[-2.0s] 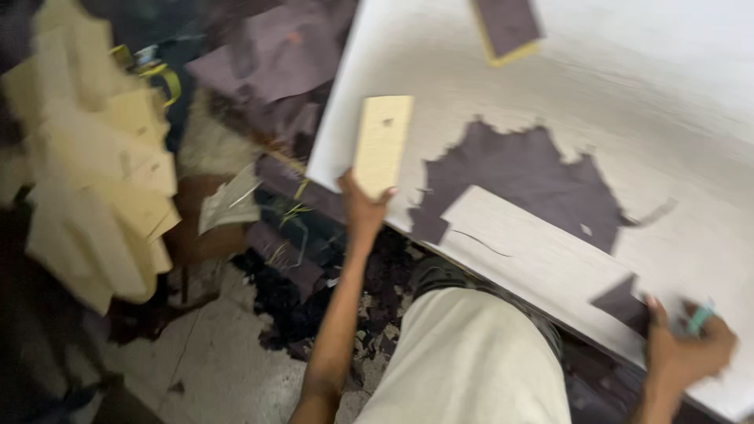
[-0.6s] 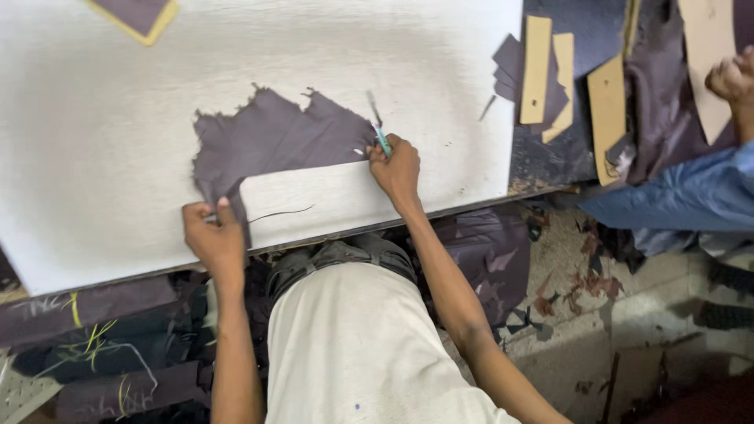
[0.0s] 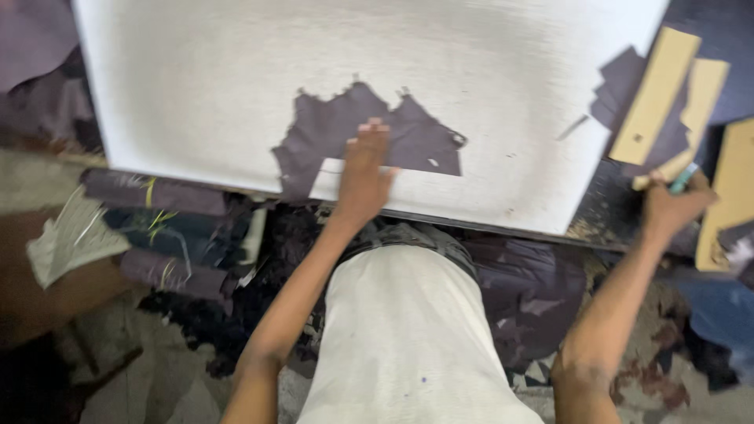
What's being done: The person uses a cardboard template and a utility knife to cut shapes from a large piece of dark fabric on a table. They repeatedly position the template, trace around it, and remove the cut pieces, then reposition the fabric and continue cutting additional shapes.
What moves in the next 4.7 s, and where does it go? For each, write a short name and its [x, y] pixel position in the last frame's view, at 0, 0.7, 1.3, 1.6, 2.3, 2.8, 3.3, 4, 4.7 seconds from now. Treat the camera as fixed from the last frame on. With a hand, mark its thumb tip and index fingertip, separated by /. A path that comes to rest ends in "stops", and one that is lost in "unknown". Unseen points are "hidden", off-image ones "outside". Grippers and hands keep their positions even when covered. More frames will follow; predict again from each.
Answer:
jagged dark leather remnant: [365, 132] [333, 120] [362, 75] stops
teal utility knife: [683, 179] [700, 236] [402, 115] [409, 156] [359, 96] [295, 61] [413, 123] [390, 181] hidden
yellow cardboard template with a hole: [697, 112] [671, 223] [326, 106] [330, 104] [364, 109] stops
left hand: [395, 168]/[379, 127] [268, 133]/[266, 105] [269, 124]/[275, 97] [271, 123]/[275, 99] [341, 161]/[336, 113] [352, 165]/[349, 124] [351, 166]/[363, 115] [330, 112]/[381, 111] [318, 68]/[364, 73]
right hand: [657, 173]/[708, 167] [725, 205]/[728, 222] [382, 108]/[389, 102] [389, 147]/[399, 132] [365, 111]/[362, 88] [316, 87]/[298, 57] [418, 131]/[419, 117] [381, 179]/[389, 166] [290, 74]/[293, 59]

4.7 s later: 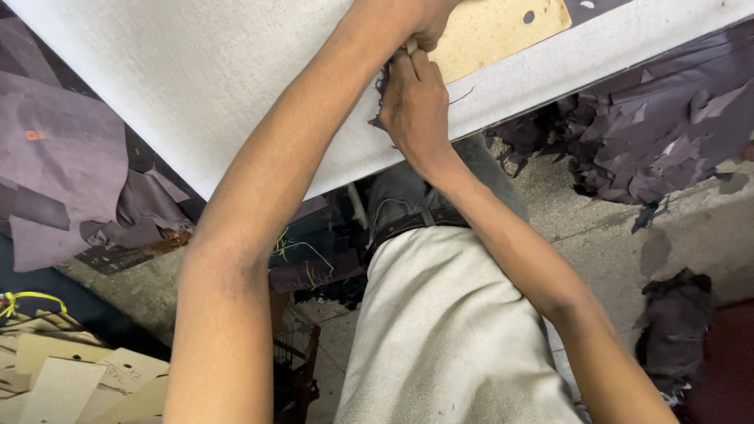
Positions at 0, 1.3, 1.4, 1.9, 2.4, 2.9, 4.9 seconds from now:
jagged dark leather remnant: [383, 100] [383, 100] [383, 100] [383, 100] [478, 46] [470, 15] hidden
teal utility knife: hidden [656, 26] [693, 29] outside outside outside outside
yellow cardboard template with a hole: [489, 29] [489, 29] [484, 39] [603, 89] [642, 64] [683, 39] hidden
rectangular cut leather piece: hidden hidden hidden [656, 50] [684, 25] outside hidden
left hand: [418, 40]/[469, 2] [461, 57]/outside [482, 73]/[501, 3] [631, 85]/[649, 67] [649, 26]/outside outside outside
right hand: [399, 74]/[396, 55] [654, 52]/[637, 34] [675, 49]/[660, 33] [711, 26]/[686, 21] [721, 49]/[719, 27] outside outside

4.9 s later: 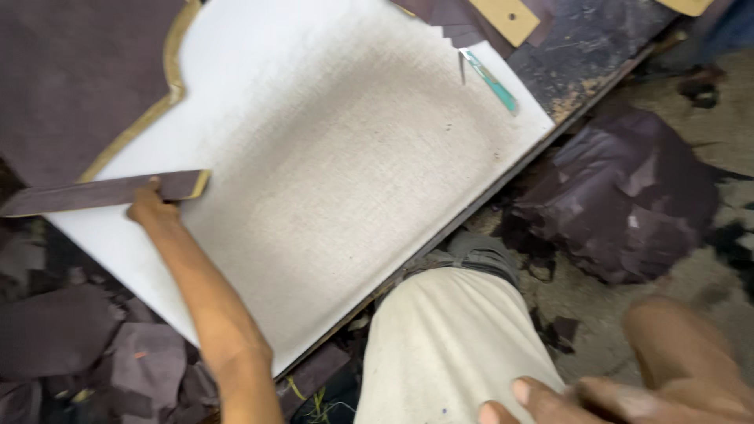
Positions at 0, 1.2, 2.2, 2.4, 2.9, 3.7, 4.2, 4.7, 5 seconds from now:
long leather strip on a cardboard template: [112, 193] [426, 8] stops
large dark leather hide: hidden hidden outside outside outside [132, 370] [134, 305] [122, 341] [127, 308]
left hand: [164, 175]/[150, 177] [405, 125]/[397, 106] outside/[257, 410] outside outside [269, 350]/[239, 316] [196, 368]/[165, 370] [187, 386]/[182, 386] [190, 368]/[186, 354]
right hand: [493, 420]/[475, 414] [592, 272]/[594, 261] outside outside outside [368, 410]/[372, 422] [308, 298]/[306, 287] [216, 400]/[213, 382] [192, 394]/[188, 365]

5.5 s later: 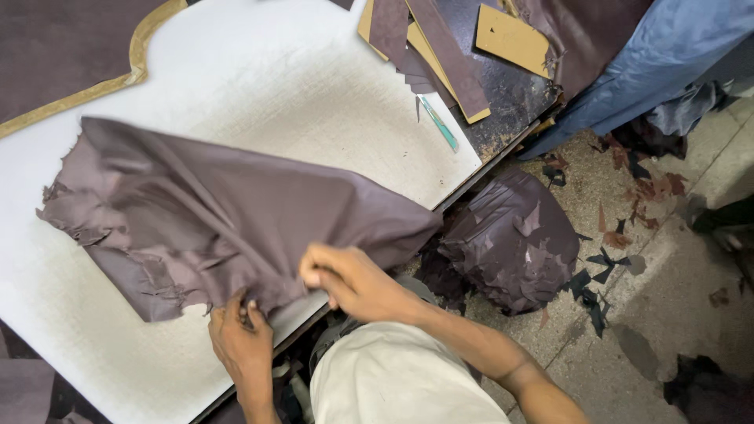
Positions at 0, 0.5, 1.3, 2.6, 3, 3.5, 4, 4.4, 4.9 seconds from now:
large dark leather hide: [242, 218] [281, 325] [218, 317] [246, 321] [251, 325] [242, 328] [229, 292] [239, 278] [245, 266]
left hand: [260, 307]/[246, 293] [187, 299]/[177, 286] outside outside outside outside outside outside outside
right hand: [318, 272]/[319, 279] [480, 299]/[464, 248] [425, 297]/[399, 291] [382, 283]/[378, 281] [378, 289]/[374, 279] [381, 273]/[376, 262] [396, 191]/[398, 182] [409, 180]/[420, 165] [435, 183]/[437, 172]

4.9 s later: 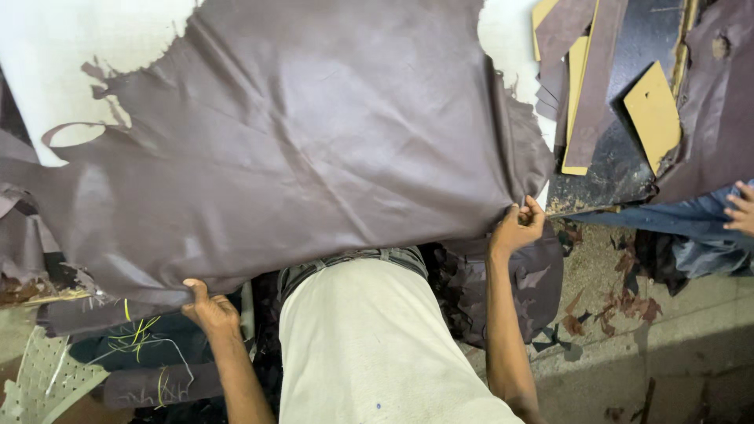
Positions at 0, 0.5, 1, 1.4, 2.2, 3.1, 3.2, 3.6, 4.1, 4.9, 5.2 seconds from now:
large dark leather hide: [312, 141] [295, 154] [303, 137] [300, 146] [287, 177] [223, 157] [217, 160] [225, 214] outside [271, 137] [270, 134]
left hand: [188, 275]/[194, 274] [213, 284]/[218, 293] [266, 309]/[266, 306] [282, 305]/[286, 310] [233, 342]/[224, 321] [246, 339]/[249, 327] [251, 336]/[260, 331] [176, 421]/[170, 409] outside [147, 242]/[129, 247] [89, 228]/[87, 239]
right hand: [513, 206]/[524, 199] [450, 196]/[461, 184] [456, 203]/[459, 208] [426, 233]/[414, 230] [396, 229]/[397, 225] [88, 141]/[51, 107] [83, 147]/[32, 117] [150, 212]/[129, 204] [431, 323]/[425, 302] [420, 203]/[440, 206] [405, 198]/[411, 201]

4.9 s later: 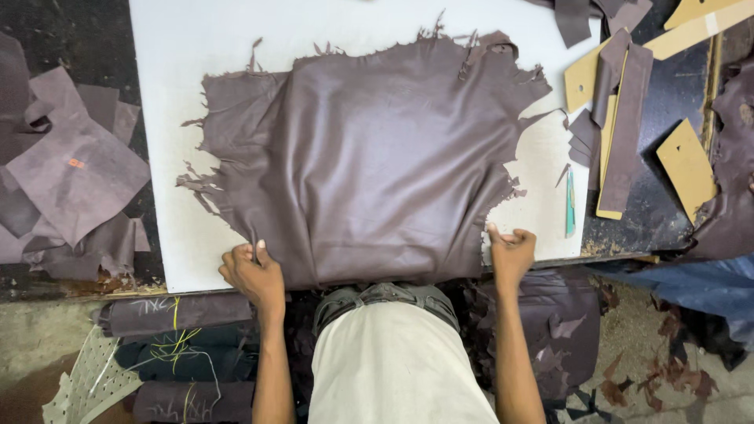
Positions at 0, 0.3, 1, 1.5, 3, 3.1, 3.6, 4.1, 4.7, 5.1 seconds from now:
large dark leather hide: [365, 165] [366, 162] [371, 176] [368, 175] [348, 190] [364, 194] stops
left hand: [261, 244]/[249, 248] [226, 229]/[222, 237] [218, 226]/[212, 234] [229, 252]/[212, 241] [247, 104]/[247, 76] [247, 103]/[250, 77] [390, 164]/[391, 132] [430, 139]/[419, 113] [478, 194]/[473, 164] [447, 238]/[446, 207]
right hand: [492, 230]/[511, 234] [479, 224]/[484, 227] [525, 251]/[531, 252] [502, 248]/[532, 237] [298, 197]/[287, 171] [340, 215]/[329, 191] [447, 205]/[439, 179] [507, 115]/[495, 95] [518, 137]/[516, 111] [526, 149]/[531, 124]

